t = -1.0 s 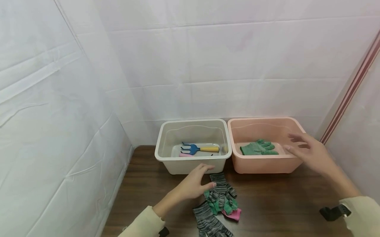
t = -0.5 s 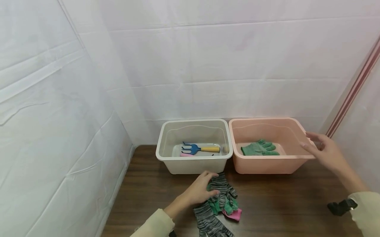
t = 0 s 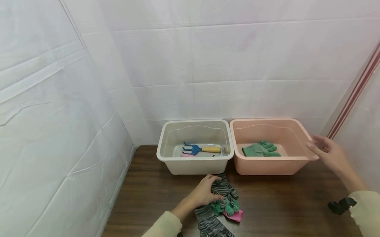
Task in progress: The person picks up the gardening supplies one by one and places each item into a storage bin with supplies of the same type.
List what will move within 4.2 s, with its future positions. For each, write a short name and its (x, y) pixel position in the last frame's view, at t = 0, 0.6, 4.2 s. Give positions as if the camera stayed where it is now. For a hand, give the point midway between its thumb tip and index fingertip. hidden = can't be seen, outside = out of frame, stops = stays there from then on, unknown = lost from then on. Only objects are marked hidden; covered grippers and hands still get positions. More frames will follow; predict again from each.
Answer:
gray and black knit glove: (224, 190) (224, 190) (239, 181)
left hand: (218, 184) (218, 186) (226, 172)

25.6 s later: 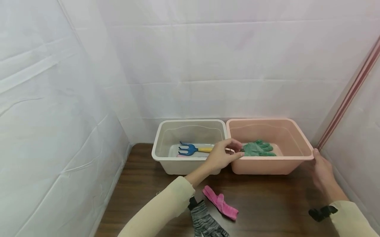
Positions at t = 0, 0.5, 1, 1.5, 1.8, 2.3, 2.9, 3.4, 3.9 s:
left hand: (237, 149) (232, 167) (222, 175) (218, 182) (219, 185) (220, 188) (219, 192) (218, 197) (217, 197)

